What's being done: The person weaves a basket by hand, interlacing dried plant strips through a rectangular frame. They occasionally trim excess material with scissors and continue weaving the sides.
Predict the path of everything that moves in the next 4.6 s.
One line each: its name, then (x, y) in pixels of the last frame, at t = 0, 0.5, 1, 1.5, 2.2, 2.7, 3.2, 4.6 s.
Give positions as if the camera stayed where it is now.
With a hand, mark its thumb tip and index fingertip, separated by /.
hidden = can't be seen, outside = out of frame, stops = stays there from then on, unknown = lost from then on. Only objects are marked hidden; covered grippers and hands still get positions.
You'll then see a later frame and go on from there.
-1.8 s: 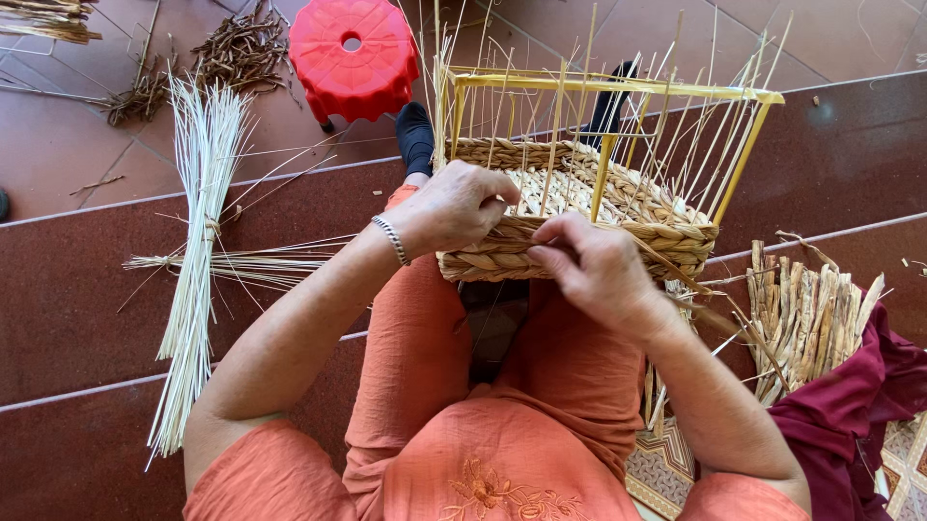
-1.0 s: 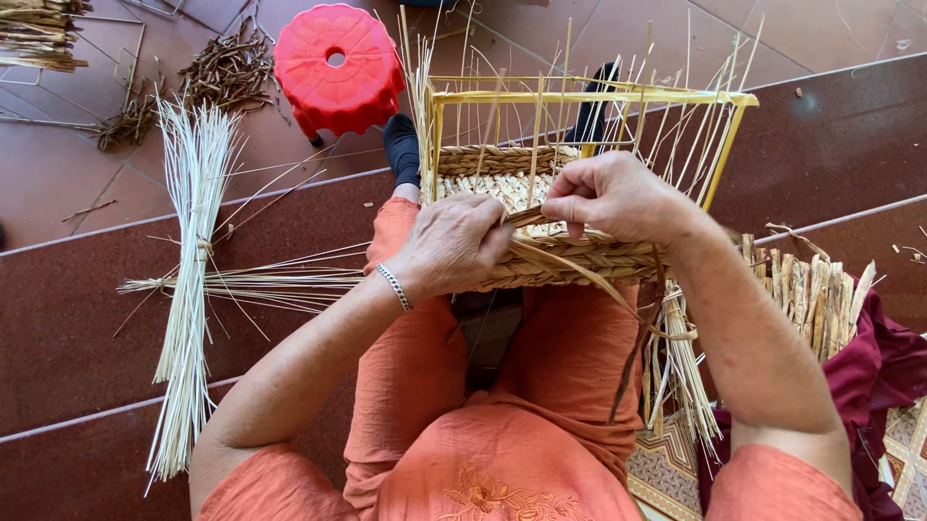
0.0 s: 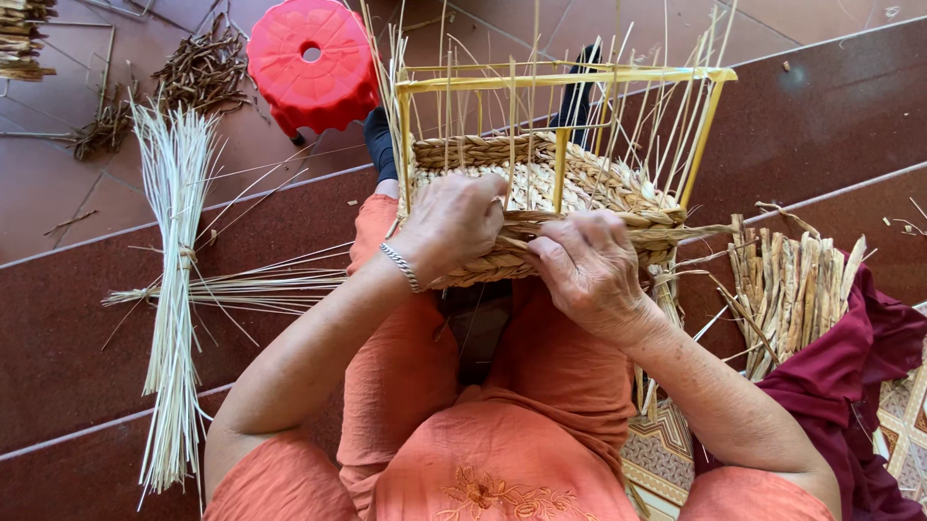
dried plant strip: hidden hidden hidden hidden hidden (799, 230) hidden (746, 279)
left hand: (489, 207)/(495, 198) (508, 260)/(498, 230) (489, 234)/(490, 220) (487, 207)/(482, 199) (472, 207)/(468, 198) (480, 208)/(476, 198) (489, 216)/(485, 207) (510, 202)/(519, 190)
right hand: (535, 254)/(541, 243) (543, 199)/(542, 200) (514, 211)/(544, 209) (653, 262)/(654, 259) (758, 248)/(764, 250) (802, 195)/(807, 195) unknown

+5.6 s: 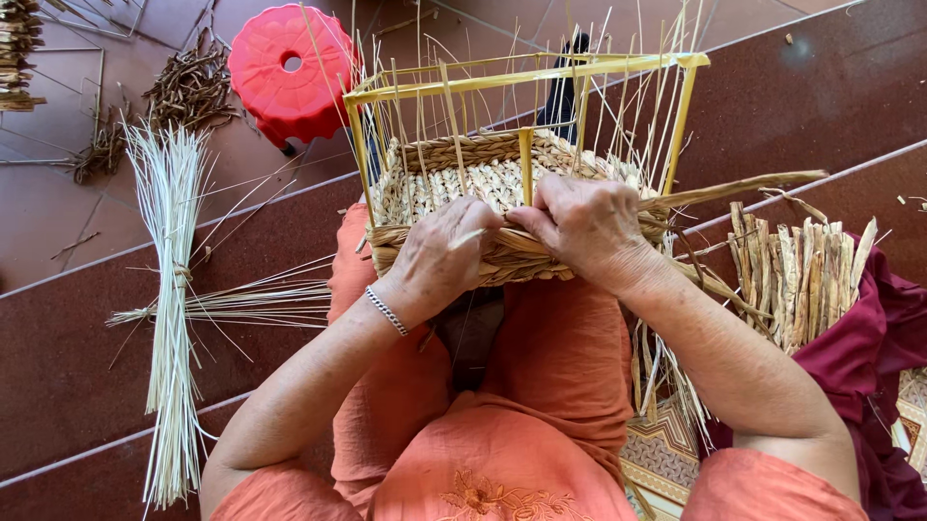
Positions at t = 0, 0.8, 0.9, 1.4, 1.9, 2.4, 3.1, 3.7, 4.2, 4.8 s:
woven basket with yellow rectangular frame: (514, 197) (517, 198) (517, 196) (514, 201) (516, 199) (512, 203) (509, 186) (506, 189) (505, 200) (484, 196)
dried plant strip: (710, 192) (752, 251) (771, 226) (542, 100) (569, 63) (612, 109) (587, 83) (262, 51) (346, 220) (560, 179)
left hand: (486, 229)/(490, 220) (492, 228)/(515, 199) (497, 240)/(519, 207) (508, 194)/(494, 171) (538, 214)/(517, 227) (390, 189)/(370, 182) (497, 167)/(480, 108) (459, 141)/(457, 138) (427, 193)/(384, 146) (345, 155)/(353, 169)
right hand: (513, 215)/(548, 213) (620, 262)/(613, 228) (628, 239)/(623, 215) (544, 182)/(541, 166) (528, 176)/(505, 153) (574, 163)/(553, 157) (555, 157)/(557, 106) (581, 134)/(571, 129) (574, 186)/(571, 174) (598, 216)/(582, 233)

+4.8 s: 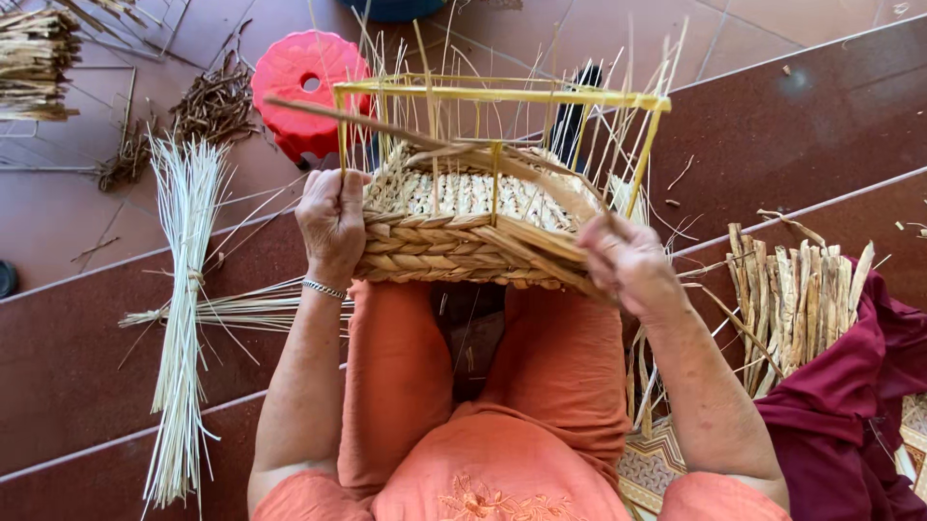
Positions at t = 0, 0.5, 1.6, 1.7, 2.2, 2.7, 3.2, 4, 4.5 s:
dried plant strip: (558, 195) (579, 223) (601, 252) (601, 250) (598, 258) (695, 186) (694, 164) (662, 224) hidden
left hand: (356, 168)/(362, 181) (366, 176)/(368, 189) (472, 193)/(465, 183) (520, 203)/(506, 204) (513, 214)/(521, 203) (520, 236)/(526, 217) (527, 230)/(513, 218) (521, 237)/(517, 220) (516, 209)/(517, 167)
right hand: (593, 231)/(578, 247) (632, 272)/(614, 259) (625, 311)/(642, 302) (574, 294)/(596, 276) (550, 272)/(556, 251) (554, 210)/(562, 206) (547, 188)/(547, 178) (542, 225)/(578, 231) (555, 258)/(578, 253)

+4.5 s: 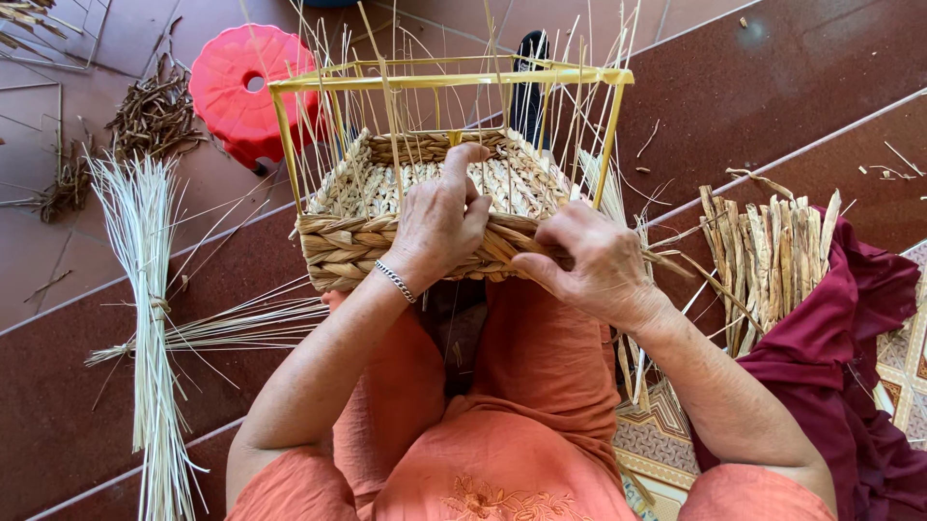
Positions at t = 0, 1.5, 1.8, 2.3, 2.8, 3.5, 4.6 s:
left hand: (483, 200)/(479, 156) (521, 222)/(517, 192) (495, 223)/(500, 215) (497, 174)/(499, 142) (522, 201)/(541, 190) (536, 218)/(542, 200) (539, 203)/(557, 186)
right hand: (528, 249)/(552, 240) (564, 206)/(574, 199) (529, 212)/(567, 211) (560, 239)/(568, 226) (585, 231)/(585, 220) (570, 212)/(574, 207) (609, 261)/(619, 234)

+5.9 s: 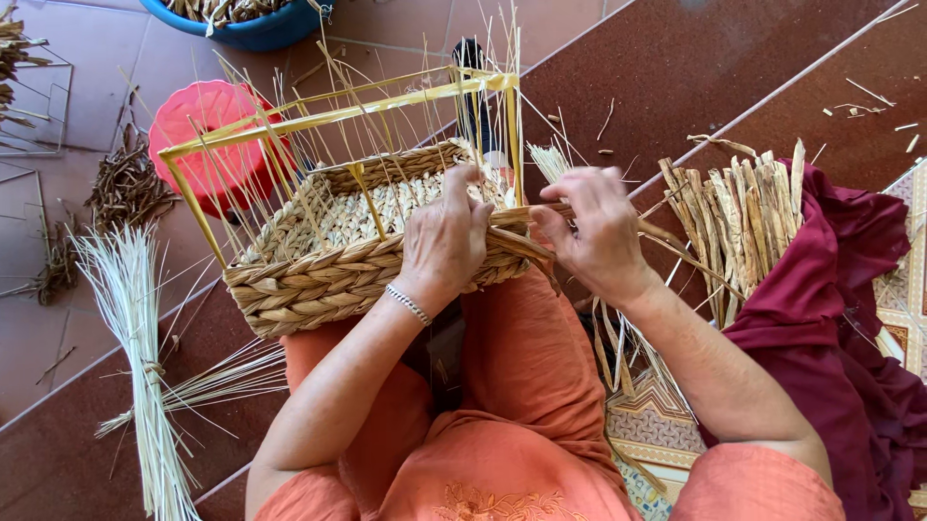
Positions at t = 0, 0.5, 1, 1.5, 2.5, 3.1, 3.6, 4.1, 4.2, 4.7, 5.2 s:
woven basket with yellow rectangular frame: (374, 229) (373, 229) (373, 233) (374, 228) (378, 231) (365, 230) (274, 205) (268, 229) (277, 225) (399, 244) (383, 243)
left hand: (484, 207)/(470, 181) (490, 228)/(506, 202) (496, 207)/(481, 176) (502, 220)/(499, 226) (521, 214)/(504, 227) (517, 202)/(493, 215) (194, 230)/(201, 243) (143, 319)/(151, 319) (136, 322)/(145, 321) (271, 324)/(273, 330) (285, 297)/(275, 284)
right hand: (524, 219)/(549, 211) (556, 264)/(551, 243) (558, 168)/(568, 154) (523, 182)/(502, 162) (598, 257)/(588, 227) (519, 198)/(535, 212) (443, 149)/(451, 159) (365, 111)/(370, 100) (387, 109)/(390, 93) (512, 161)/(526, 128) (353, 303)/(342, 285)

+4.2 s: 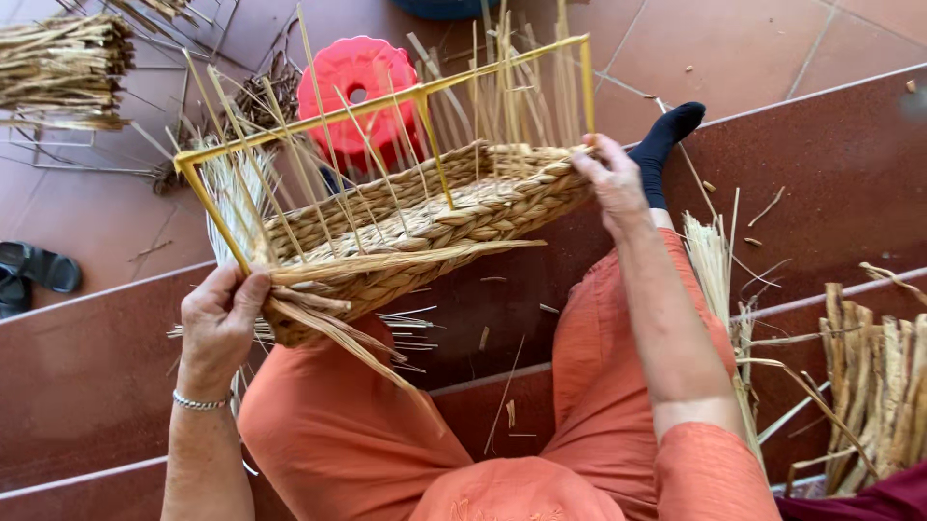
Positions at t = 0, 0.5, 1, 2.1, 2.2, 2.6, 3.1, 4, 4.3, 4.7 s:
woven basket with yellow rectangular frame: (420, 224) (525, 280) (521, 284) (510, 286) (514, 283) (527, 281) (523, 283) (510, 281) (522, 277) (518, 284)
left hand: (266, 277)/(272, 276) (371, 309)/(369, 315) (395, 291)/(390, 275) (399, 316)/(390, 310) (397, 319)/(388, 312) (405, 287)/(405, 271) (396, 306)/(415, 284) (415, 310)/(412, 294) (410, 318)/(402, 313) (390, 298)/(389, 290)
right hand: (568, 141)/(573, 123) (680, 240)/(709, 209) (468, 331)/(466, 311) (429, 308)/(448, 294) (428, 308)/(452, 300) (433, 327)/(442, 307) (422, 370)/(419, 320) (432, 301)/(447, 292) (437, 306)/(459, 299) (553, 316)/(563, 311)

